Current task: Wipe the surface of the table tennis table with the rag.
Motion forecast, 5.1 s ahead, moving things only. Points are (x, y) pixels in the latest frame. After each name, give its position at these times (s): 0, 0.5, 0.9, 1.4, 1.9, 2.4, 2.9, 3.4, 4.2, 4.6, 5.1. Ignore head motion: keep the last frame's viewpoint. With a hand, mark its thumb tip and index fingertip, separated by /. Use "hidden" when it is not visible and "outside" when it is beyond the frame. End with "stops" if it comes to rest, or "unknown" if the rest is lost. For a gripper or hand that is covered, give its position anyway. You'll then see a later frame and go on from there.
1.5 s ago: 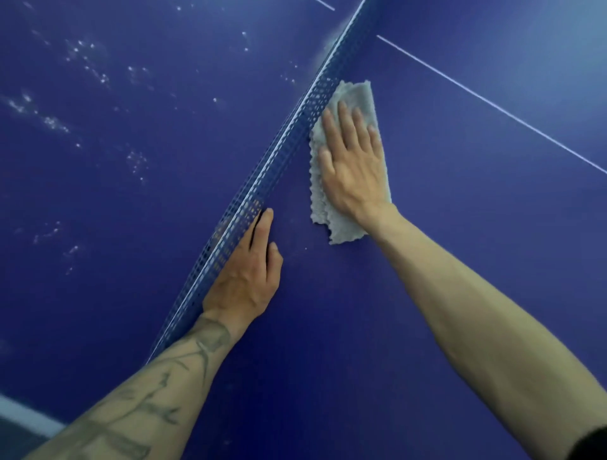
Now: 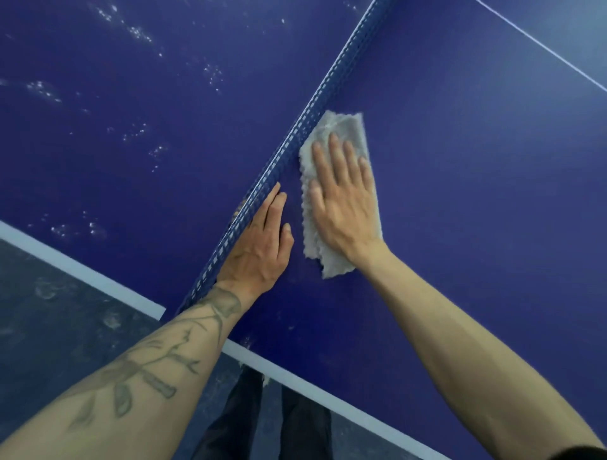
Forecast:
light gray rag: (340, 193) (307, 243) (324, 316) (344, 329) (251, 341) (214, 340) outside outside (69, 53) (217, 29) outside
left hand: (284, 222)/(279, 193) (250, 272)/(241, 241) (252, 274)/(244, 242) (253, 275)/(243, 243) (230, 345)/(226, 302) (192, 424)/(197, 387) outside outside (22, 30)/outside outside outside
right hand: (316, 179)/(322, 138) (279, 232)/(285, 190) (304, 300)/(322, 259) (329, 317)/(348, 282) (224, 357)/(226, 313) (221, 349)/(216, 340) outside outside (96, 71)/(102, 55) (254, 3)/outside outside

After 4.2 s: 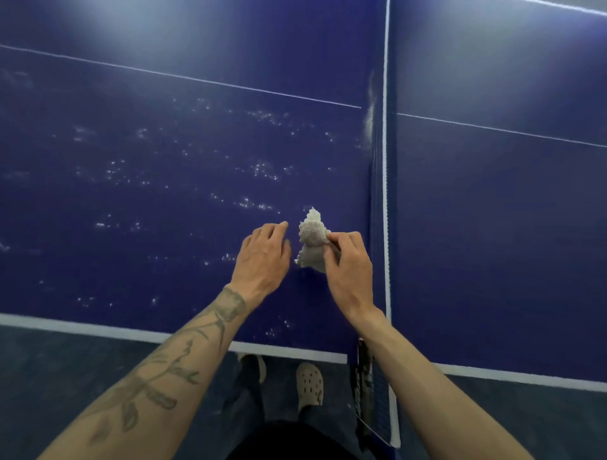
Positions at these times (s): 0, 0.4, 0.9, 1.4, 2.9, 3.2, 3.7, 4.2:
light gray rag: (313, 242) (331, 200) (336, 142) (332, 145) (350, 153) (332, 159) (333, 149) (350, 155)
left hand: (285, 241)/(281, 221) (288, 199)/(289, 186) (290, 162)/(290, 147) (297, 151)/(295, 135) stops
right hand: (329, 245)/(326, 237) (347, 184)/(345, 180) (332, 146)/(336, 128) (320, 135)/(327, 118) (340, 141)/(351, 125) (321, 151)/(326, 132) (323, 141)/(326, 123) (341, 142)/(351, 126)

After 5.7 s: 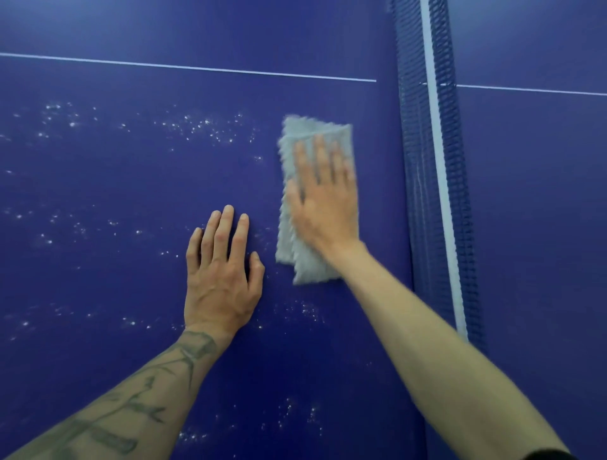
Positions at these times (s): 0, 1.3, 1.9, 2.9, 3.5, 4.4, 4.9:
light gray rag: (318, 199) (355, 265) (297, 314) (308, 360) (379, 399) (363, 430) (382, 424)
left hand: (248, 251)/(235, 214) (234, 297)/(221, 259) (227, 318)/(213, 278) (228, 318)/(215, 279) (224, 371)/(210, 332) (226, 397)/(212, 355) (227, 398)/(213, 355)
right hand: (294, 180)/(305, 140) (334, 242)/(355, 204) (274, 297)/(278, 253) (286, 345)/(286, 301) (357, 375)/(369, 331) (338, 407)/(345, 363) (356, 401)/(367, 356)

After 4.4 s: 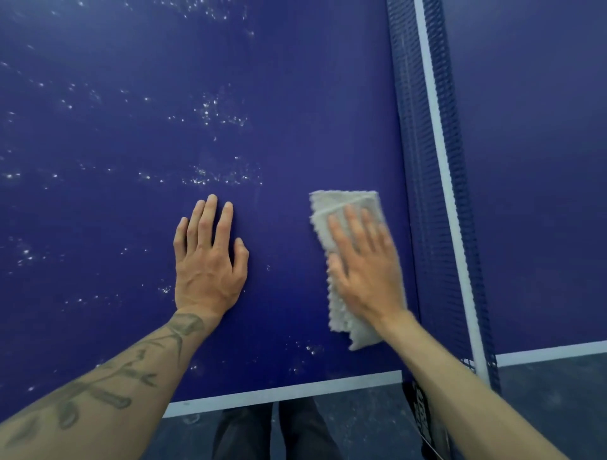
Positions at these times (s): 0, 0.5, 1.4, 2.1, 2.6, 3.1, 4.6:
light gray rag: (358, 266) (375, 263) (355, 318) (374, 310) (331, 333) (257, 322) (215, 243)
left hand: (234, 237)/(219, 202) (234, 237)/(220, 202) (231, 290)/(216, 255) (230, 290)/(215, 255) (227, 291)/(214, 256) (112, 283)/(96, 247) (105, 280)/(90, 243)
right hand: (335, 251)/(339, 209) (351, 247)/(359, 207) (332, 307)/(334, 265) (354, 290)/(375, 254) (312, 309)/(339, 273) (239, 300)/(264, 263) (193, 224)/(214, 185)

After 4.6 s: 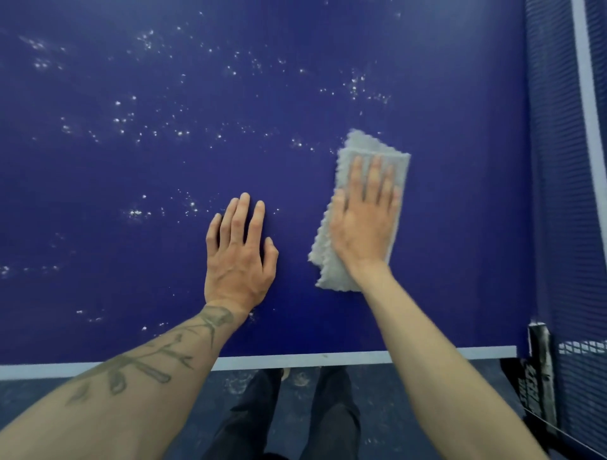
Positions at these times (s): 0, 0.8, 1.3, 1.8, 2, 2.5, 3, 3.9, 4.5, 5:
light gray rag: (361, 212) (381, 217) (386, 169) (396, 136) (365, 101) (361, 93) (356, 72) (380, 41) (341, 9) (315, 42)
left hand: (263, 236)/(252, 201) (263, 230)/(253, 199) (259, 132)/(241, 104) (259, 131)/(241, 102) (259, 130)/(241, 101) (258, 130)/(243, 100) (258, 130)/(242, 100) (246, 111)/(228, 82) stops
right hand: (344, 192)/(367, 156) (361, 201)/(372, 162) (366, 154)/(376, 114) (374, 122)/(383, 83) (344, 81)/(359, 43) (339, 75)/(351, 37) (336, 52)/(345, 15) (361, 17)/outside outside (294, 25)/outside

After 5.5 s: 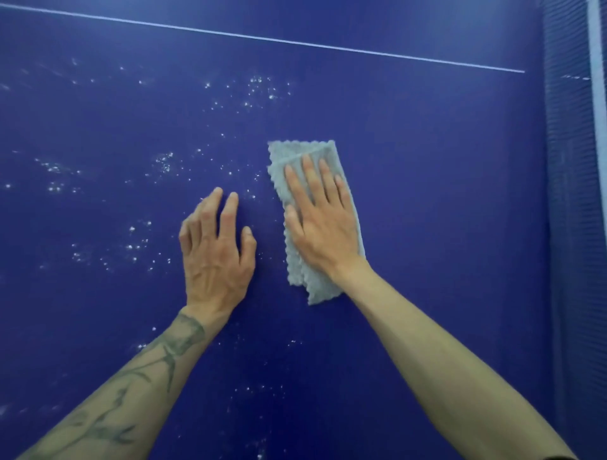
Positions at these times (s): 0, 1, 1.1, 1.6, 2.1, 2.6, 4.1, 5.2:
light gray rag: (314, 218) (265, 165) (290, 183) (311, 217) (320, 229) (330, 256) (324, 308) (319, 316)
left hand: (240, 227)/(224, 197) (213, 225)/(194, 193) (213, 226)/(194, 193) (212, 226)/(194, 193) (208, 226)/(193, 195) (204, 228)/(193, 197) (181, 282)/(167, 248) (171, 309)/(161, 275)
right hand: (294, 204)/(296, 164) (244, 155)/(237, 117) (271, 174)/(263, 137) (292, 204)/(288, 164) (298, 214)/(302, 174) (307, 238)/(311, 198) (304, 286)/(314, 246) (299, 298)/(315, 257)

